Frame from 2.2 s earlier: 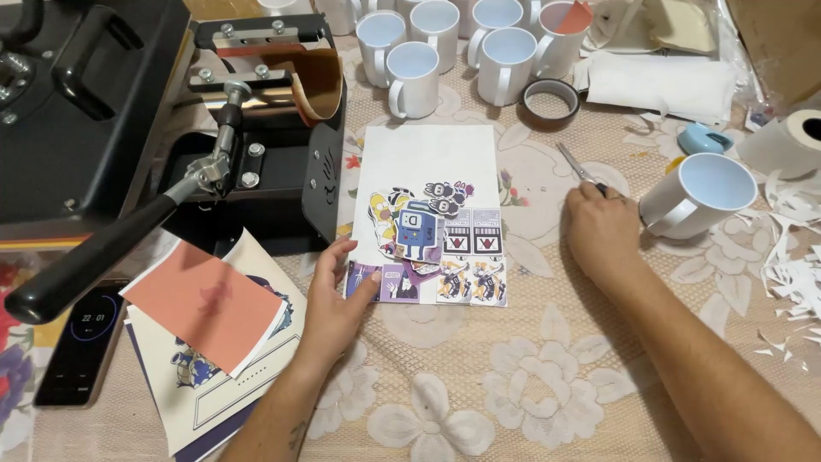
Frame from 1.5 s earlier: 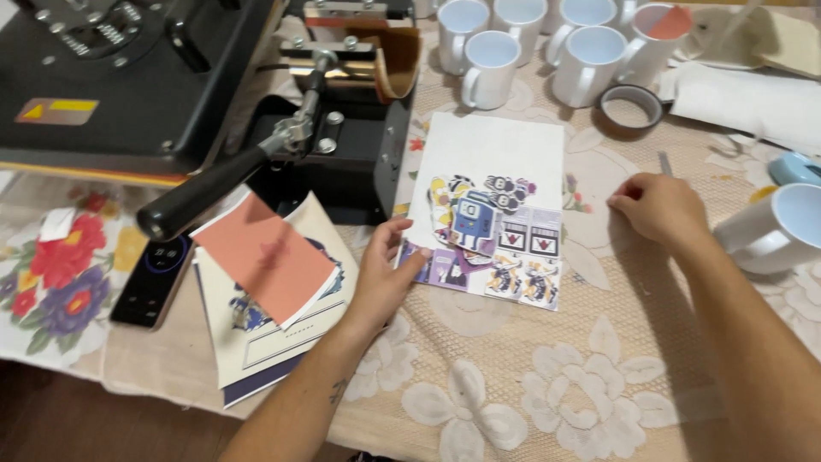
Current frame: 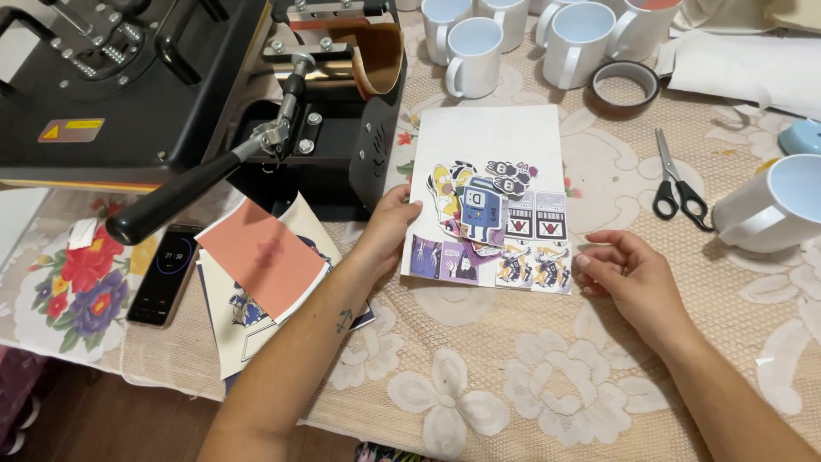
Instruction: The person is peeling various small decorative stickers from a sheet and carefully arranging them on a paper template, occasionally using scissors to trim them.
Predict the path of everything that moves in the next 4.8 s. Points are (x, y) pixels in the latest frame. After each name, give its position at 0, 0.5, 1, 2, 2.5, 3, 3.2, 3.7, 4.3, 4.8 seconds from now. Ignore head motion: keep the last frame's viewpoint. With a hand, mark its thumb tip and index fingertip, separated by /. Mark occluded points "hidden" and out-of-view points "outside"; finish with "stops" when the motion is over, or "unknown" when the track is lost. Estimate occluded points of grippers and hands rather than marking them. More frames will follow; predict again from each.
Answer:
white paper sheet with printed pictures: (489, 195) (483, 214) (509, 245) (525, 256) stops
sticker stack with blue robot on top: (477, 209) (477, 209) (477, 209) (477, 209) (477, 209) (477, 209) (504, 278) (507, 276) (498, 226) (616, 218)
bunch of bunny-eared monster stickers: (511, 177) (511, 177) (511, 177) (538, 206) (595, 221) (659, 302) stops
left hand: (421, 202)/(428, 193) (416, 237)/(426, 218) (433, 256)/(441, 241) (459, 234)/(440, 218) (444, 235)/(438, 211) (448, 263)/(434, 249) (457, 252)/(442, 245) (509, 257)/(479, 241) (496, 230)/(490, 199) (486, 199)/(480, 220)
right hand: (582, 262)/(584, 242) (553, 260)/(569, 221) (604, 284)/(604, 247) (555, 226)/(545, 190) (605, 241)/(598, 229) (540, 321)/(535, 284) (525, 320)/(522, 280) (526, 311)/(523, 275) (520, 265)/(568, 200) (616, 238)/(616, 212)

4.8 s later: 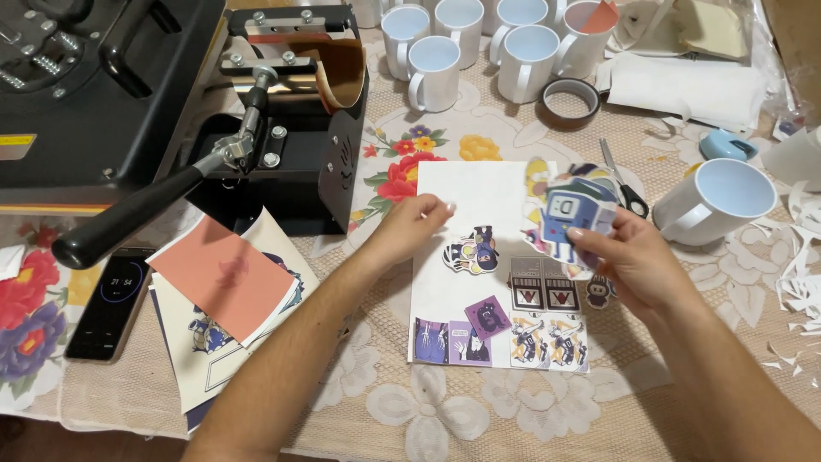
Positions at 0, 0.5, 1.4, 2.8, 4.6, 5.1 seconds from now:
white paper sheet with printed pictures: (495, 261) (495, 261) (495, 261) (485, 116) (598, 121) (580, 133)
sticker stack with blue robot on top: (573, 218) (608, 243) (629, 238) (620, 245) (597, 277) (597, 277)
navy and yellow character stickers: (471, 252) (483, 250) (388, 263) hidden (381, 266) (381, 266)
left hand: (453, 205)/(447, 226) (482, 270)/(476, 232) (403, 277)/(402, 250) (391, 165)/(391, 142) (390, 230)/(352, 180) (481, 94)/(479, 95)
right hand: (573, 237)/(571, 213) (599, 259)/(605, 244) (613, 257)/(615, 234) (608, 255)/(626, 229) outside outside/(571, 68)

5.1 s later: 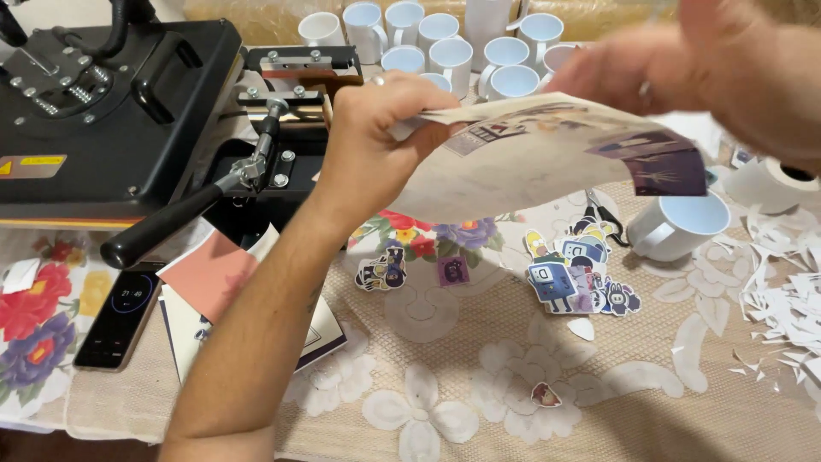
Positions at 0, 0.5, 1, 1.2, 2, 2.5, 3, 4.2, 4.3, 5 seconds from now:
white paper sheet with printed pictures: (545, 151) (532, 91) (321, 118) (320, 119) (440, 89) (453, 86) (450, 87) (445, 92) (454, 91) (462, 86)
small face sticker: (545, 395) (545, 395) (542, 393) (539, 396) (450, 269) (449, 280) stops
left hand: (467, 120)/(465, 121) (429, 98)/(432, 85) (210, 96)/(178, 74) (216, 109)/(186, 89) (344, 39)/(322, 25) (349, 40)/(332, 29) (354, 50)/(340, 34) (355, 57)/(341, 42) (363, 59)/(350, 48) (368, 39)/(354, 26)
right hand: (668, 18)/(545, 101) (698, 84)/(618, 98) (547, 410)/(541, 382) (545, 405)/(545, 397) (454, 274)/(455, 260) (510, 261)/(507, 262) (514, 265)/(502, 269) (660, 261)/(664, 272) (658, 266)/(660, 273) (456, 289)/(461, 267)

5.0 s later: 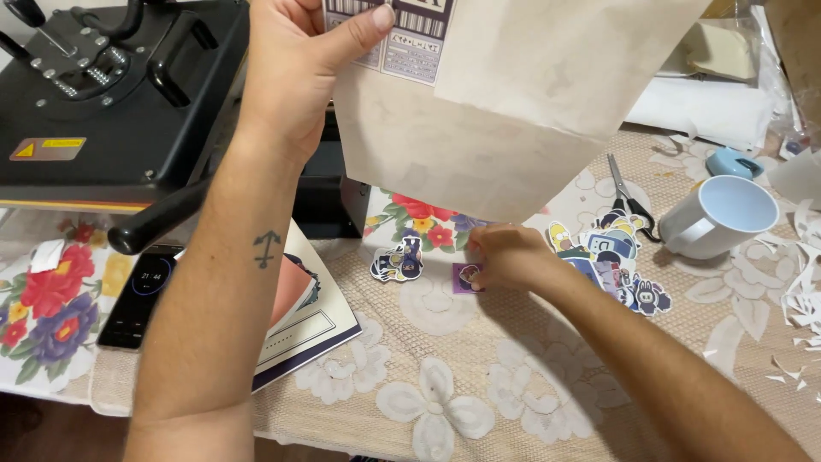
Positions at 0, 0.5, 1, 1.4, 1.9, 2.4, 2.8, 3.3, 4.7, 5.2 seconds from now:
white paper sheet with printed pictures: (494, 71) (512, 94) (479, 290) (484, 280) (496, 288) stops
navy and yellow character stickers: (398, 262) (398, 262) (398, 262) (398, 262) (398, 262) (398, 262) (405, 252) (410, 267) (490, 172) (489, 168)
purple square sticker: (467, 277) (478, 286) (649, 338) (681, 295) (617, 318) (530, 315) (554, 314) (603, 336) (564, 319) (555, 329)
small face sticker: (470, 272) (534, 279) (610, 287) (684, 295) (621, 318) (535, 315) (561, 314) (608, 337) (570, 318) (561, 328)
left hand: (394, 17)/(380, 3) (427, 51)/(430, 8) (533, 252)/(542, 246) (568, 312)/(567, 312) (453, 241)/(452, 242) (417, 290)/(405, 239) (421, 278)/(408, 246) (410, 286)/(408, 254) (494, 172)/(490, 159) (461, 193)/(433, 177)
right hand: (475, 284)/(481, 261) (484, 292)/(487, 293) (628, 349)/(618, 338) (663, 310)/(654, 295) (607, 333)/(606, 324) (527, 331)/(536, 335) (551, 331)/(554, 330) (594, 348)/(579, 327) (558, 329)/(552, 315) (550, 335)/(549, 312)

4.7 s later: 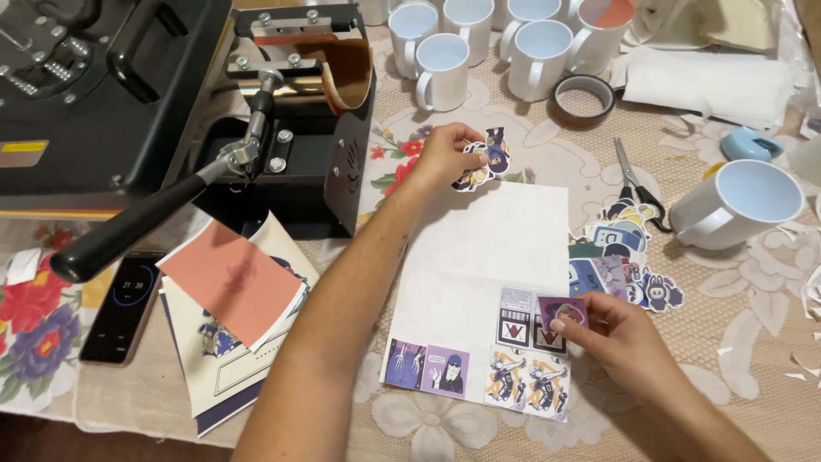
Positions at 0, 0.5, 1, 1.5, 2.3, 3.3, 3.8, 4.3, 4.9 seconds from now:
white paper sheet with printed pictures: (485, 293) (485, 293) (471, 289) (440, 294) (450, 299) stops
sticker stack with blue robot on top: (600, 266) (600, 266) (600, 266) (600, 266) (600, 266) (564, 184) (490, 176) stops
bunch of bunny-eared monster stickers: (657, 293) (657, 293) (657, 293) (657, 293) (657, 293) (657, 293) (657, 293) (623, 289) (622, 287)
purple square sticker: (562, 316) (553, 326) (553, 314) (546, 205) (523, 186) stops
small face sticker: (568, 314) (559, 325) (560, 314) (550, 206) (525, 187) stops
left hand: (487, 160)/(482, 147) (450, 186)/(421, 168) (406, 253)/(388, 226) (369, 278)/(355, 235) (541, 293)/(544, 241) (474, 217)/(459, 159) (501, 258)/(505, 222) (616, 249)/(607, 208) (614, 290)/(615, 253)
right hand: (556, 327)/(550, 312) (547, 333)/(546, 308) (544, 325)/(539, 310) (540, 221)/(548, 211) (628, 294)/(675, 255) (549, 195)/(567, 176) (568, 188)/(575, 164) (610, 323)/(642, 263) (616, 307)/(637, 263)

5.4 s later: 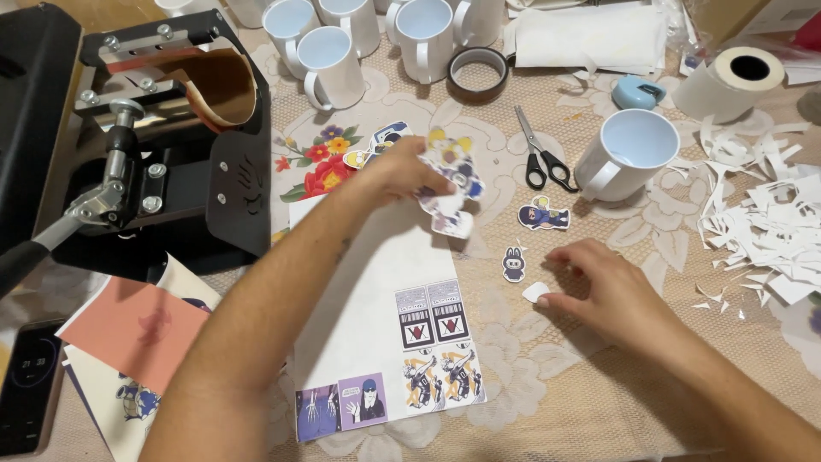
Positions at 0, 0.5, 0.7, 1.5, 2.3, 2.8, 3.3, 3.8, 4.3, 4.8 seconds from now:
bunch of bunny-eared monster stickers: (449, 190) (407, 164) (391, 154) stops
small white rounded sticker: (535, 293) (536, 292) (540, 295) (424, 144) hidden hidden hidden hidden hidden hidden
single bunny-eared monster sticker: (514, 264) (514, 264) (514, 264) (380, 166) (370, 168) stops
dark-haired figure sticker: (544, 216) (544, 216) (544, 216) hidden (540, 216) (534, 218) (460, 172) (434, 175) (407, 179) (407, 179)
left hand: (454, 196)/(446, 161) (432, 150)/(415, 118) (510, 266)/(500, 231) (392, 183)/(396, 158) (521, 253)/(517, 245) (484, 230)/(481, 228) (371, 165)/(369, 163) (434, 192)/(432, 193) (398, 321)/(384, 279) (370, 337)/(349, 266)
right hand: (545, 300)/(550, 262) (538, 307)/(542, 281) (542, 310)/(546, 290) (422, 160)/(416, 134) (556, 237)/(551, 207) (551, 236)/(545, 203) (467, 194)/(468, 172) (446, 204)/(444, 192) (753, 234)/(747, 229) (638, 193)/(659, 174)

